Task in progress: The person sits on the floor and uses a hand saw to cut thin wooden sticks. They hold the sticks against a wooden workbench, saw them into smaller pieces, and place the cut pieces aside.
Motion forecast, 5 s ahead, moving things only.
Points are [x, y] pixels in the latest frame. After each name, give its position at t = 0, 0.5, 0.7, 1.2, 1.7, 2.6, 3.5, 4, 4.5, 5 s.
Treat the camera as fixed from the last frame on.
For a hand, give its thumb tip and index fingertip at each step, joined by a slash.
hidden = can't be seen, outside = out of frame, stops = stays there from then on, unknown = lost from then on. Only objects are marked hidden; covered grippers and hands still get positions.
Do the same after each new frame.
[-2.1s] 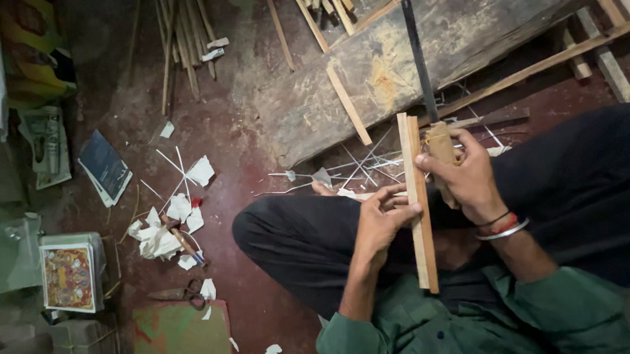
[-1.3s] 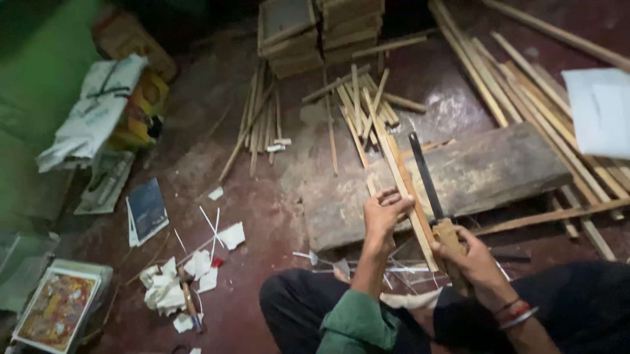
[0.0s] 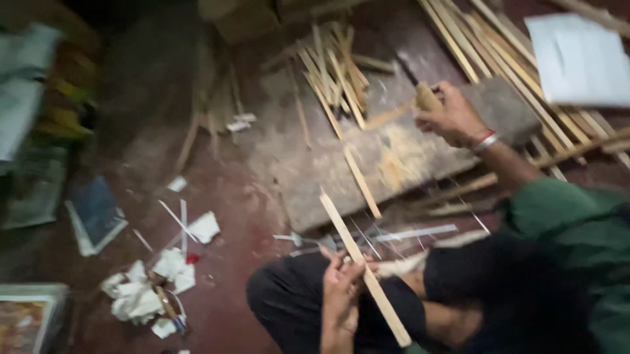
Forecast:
hand saw with wooden handle: [417, 87] [452, 199] [454, 193] [421, 163] [385, 169] [452, 160] [471, 141] [465, 143] stops
pale wooden stick: [364, 269] [369, 277] [352, 292] [306, 320] [288, 320] [386, 209] [389, 191] [389, 188] stops
long wooden strip: [539, 163] [550, 179] [538, 181] [513, 145] [460, 152] [451, 168] [430, 161] [430, 160] [418, 164] [416, 164]
left hand: [361, 263]/[356, 250] [363, 268]/[366, 255] [344, 289]/[345, 271] [305, 330]/[302, 299] [289, 328]/[289, 295] [377, 218]/[382, 201] [332, 217]/[319, 211] [330, 210]/[322, 210] [334, 207]/[324, 204] [334, 204]/[327, 203]
right hand: [416, 111]/[426, 105] [475, 204]/[471, 196] [483, 201]/[476, 189] [457, 163]/[447, 157] [401, 178]/[393, 169] [434, 189]/[437, 185] [444, 171]/[452, 163] [442, 172]/[453, 166] [446, 173]/[457, 169] [447, 171]/[458, 165]

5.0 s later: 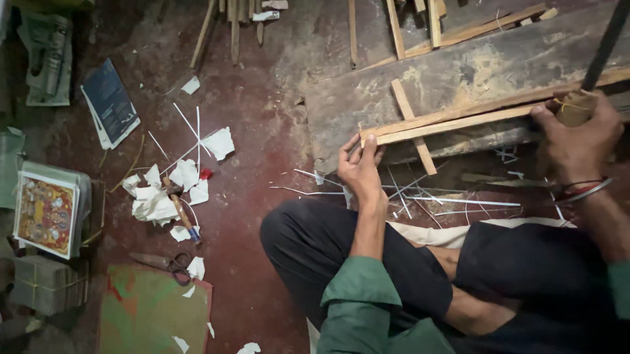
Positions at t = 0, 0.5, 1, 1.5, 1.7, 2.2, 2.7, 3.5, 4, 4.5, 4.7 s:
hand saw with wooden handle: [593, 75] [541, 73] [545, 72] [542, 76] [541, 75] [530, 80] [529, 84] [431, 105] [441, 105] [438, 101] [484, 106]
pale wooden stick: [453, 125] [447, 127] [450, 125] [448, 126] [448, 125] [448, 127] [446, 124] [375, 140] [386, 140] [387, 136] [391, 140]
long wooden strip: [502, 101] [493, 106] [497, 103] [499, 104] [500, 104] [502, 105] [509, 102] [508, 98] [467, 108] [454, 109] [482, 108]
left hand: [369, 139]/[360, 135] [370, 139]/[361, 135] [370, 139]/[359, 135] [371, 139]/[359, 135] [369, 139]/[358, 135] [368, 140]/[358, 136] [374, 153]/[366, 121] [408, 145]/[397, 120] [403, 141]/[404, 116] [416, 136]/[407, 117] [420, 139]/[411, 119]
right hand: [539, 111]/[561, 103] [537, 121]/[543, 87] [537, 116]/[552, 89] [532, 115]/[543, 89] [529, 115]/[541, 92] [543, 117]/[544, 90] [539, 105]/[540, 89] [460, 129]/[453, 107] [461, 126]/[462, 104] [458, 121]/[461, 106] [484, 128]/[496, 103]

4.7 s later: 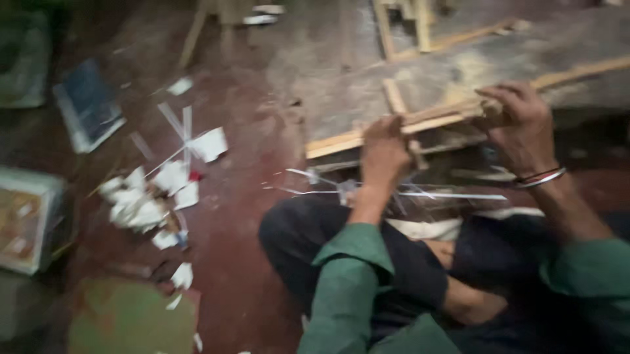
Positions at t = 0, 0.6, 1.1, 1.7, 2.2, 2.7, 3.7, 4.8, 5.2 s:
hand saw with wooden handle: [477, 101] [464, 99] [512, 95] [497, 100] [522, 107] [471, 110] [465, 113] [482, 71] [483, 68]
pale wooden stick: [386, 135] [388, 133] [387, 127] [384, 132] [387, 133] [389, 132] [385, 129] [390, 130] [386, 121]
long wooden strip: [474, 103] [522, 88] [518, 81] [487, 97] [518, 88] [509, 92] [486, 96] [497, 93] [493, 90]
left hand: [414, 134]/[405, 115] [409, 134]/[403, 113] [408, 131]/[402, 109] [411, 133]/[404, 112] [410, 136]/[403, 117] [409, 134]/[406, 112] [414, 130]/[407, 113] [384, 141]/[391, 115] [380, 136]/[388, 114]
right hand: [477, 123]/[489, 99] [463, 132]/[462, 94] [464, 112]/[467, 115] [451, 108]/[458, 112] [500, 137]/[496, 134] [471, 131]/[475, 128] [467, 146]/[477, 139] [487, 104]/[491, 94] [481, 101]/[491, 88]

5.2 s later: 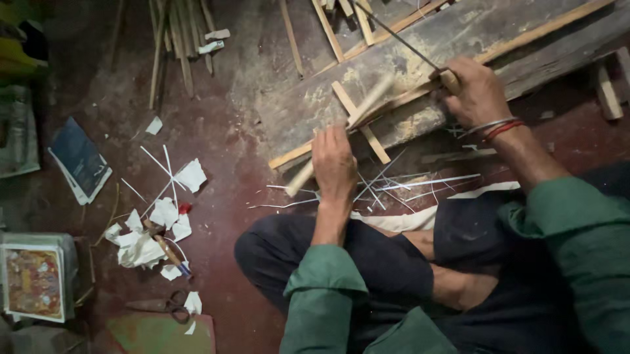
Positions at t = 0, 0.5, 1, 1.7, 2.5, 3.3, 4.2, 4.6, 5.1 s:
hand saw with wooden handle: [428, 61] [431, 70] [438, 82] [419, 88] [483, 72] [411, 111] [405, 116] [405, 117] [406, 127]
pale wooden stick: [340, 135] [293, 118] [288, 99] stops
long wooden strip: [443, 80] [463, 75] [449, 97] [443, 99] [440, 101] [438, 108] [440, 109] [440, 111] [438, 115]
short flat wooden piece: [360, 123] [360, 123] [360, 123] [369, 123] [365, 113] [363, 106] [357, 107] stops
left hand: [341, 148]/[343, 126] [288, 98]/[267, 84] [284, 98]/[276, 85] [359, 99]/[345, 80] [378, 127]/[366, 111] [394, 131]/[380, 125] [394, 130]/[384, 126] [391, 125]/[385, 129] [390, 126]/[386, 128]
right hand: [434, 93]/[441, 78] [436, 95]/[439, 82] [451, 107]/[444, 87] [429, 111]/[428, 96] [459, 104]/[472, 83] [424, 142]/[415, 128] [422, 143]/[414, 133] [421, 148]/[416, 139] [421, 146]/[415, 139]

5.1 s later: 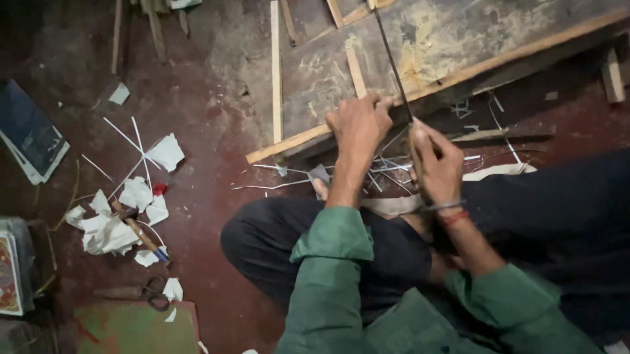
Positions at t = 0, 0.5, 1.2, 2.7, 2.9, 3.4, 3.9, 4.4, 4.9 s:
hand saw with wooden handle: [404, 98] [397, 73] [403, 77] [403, 110] [412, 102] [407, 113] [402, 100] [410, 100] [410, 101]
long wooden strip: [438, 85] [428, 80] [427, 76] [426, 74] [420, 73] [425, 79] [419, 83] [411, 83] [416, 85]
right hand: [419, 122]/[412, 113] [420, 112]/[411, 112] [423, 119]/[417, 109] [418, 133]/[410, 149] [428, 139]/[417, 154] [410, 131]/[405, 141] [417, 122]/[407, 136] [429, 132]/[418, 150] [427, 130]/[415, 146]

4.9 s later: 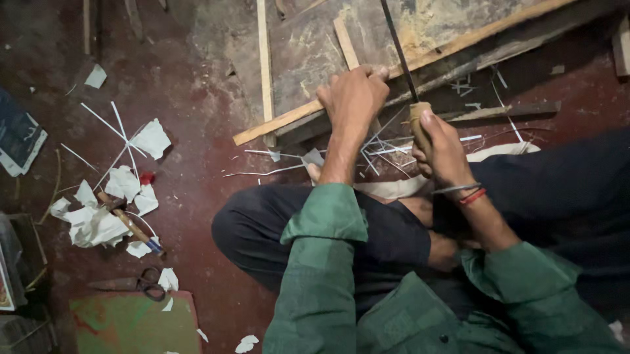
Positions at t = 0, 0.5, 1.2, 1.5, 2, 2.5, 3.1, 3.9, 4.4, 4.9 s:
hand saw with wooden handle: [409, 81] [407, 79] [391, 62] [400, 60] [409, 95] [389, 62] [384, 48] [404, 100] [399, 73] [387, 54]
long wooden strip: [415, 63] [414, 59] [413, 65] [424, 58] [415, 46] [387, 50] [391, 50] [424, 55] [418, 46] [414, 58]
left hand: [377, 73]/[372, 71] [381, 69]/[372, 69] [375, 74]/[373, 76] [374, 72]/[370, 67] [372, 59]/[369, 58] [370, 72]/[368, 73] [373, 74]/[367, 73] [368, 68]/[367, 59] [375, 70]/[370, 71] [371, 73]/[368, 70]
right hand: [427, 111]/[414, 128] [426, 114]/[413, 131] [409, 103]/[401, 102] [421, 98]/[404, 111] [428, 113]/[414, 125] [414, 109]/[405, 126] [411, 120]/[403, 104] [408, 126]/[397, 128] [418, 101]/[402, 108] [415, 95]/[403, 107]

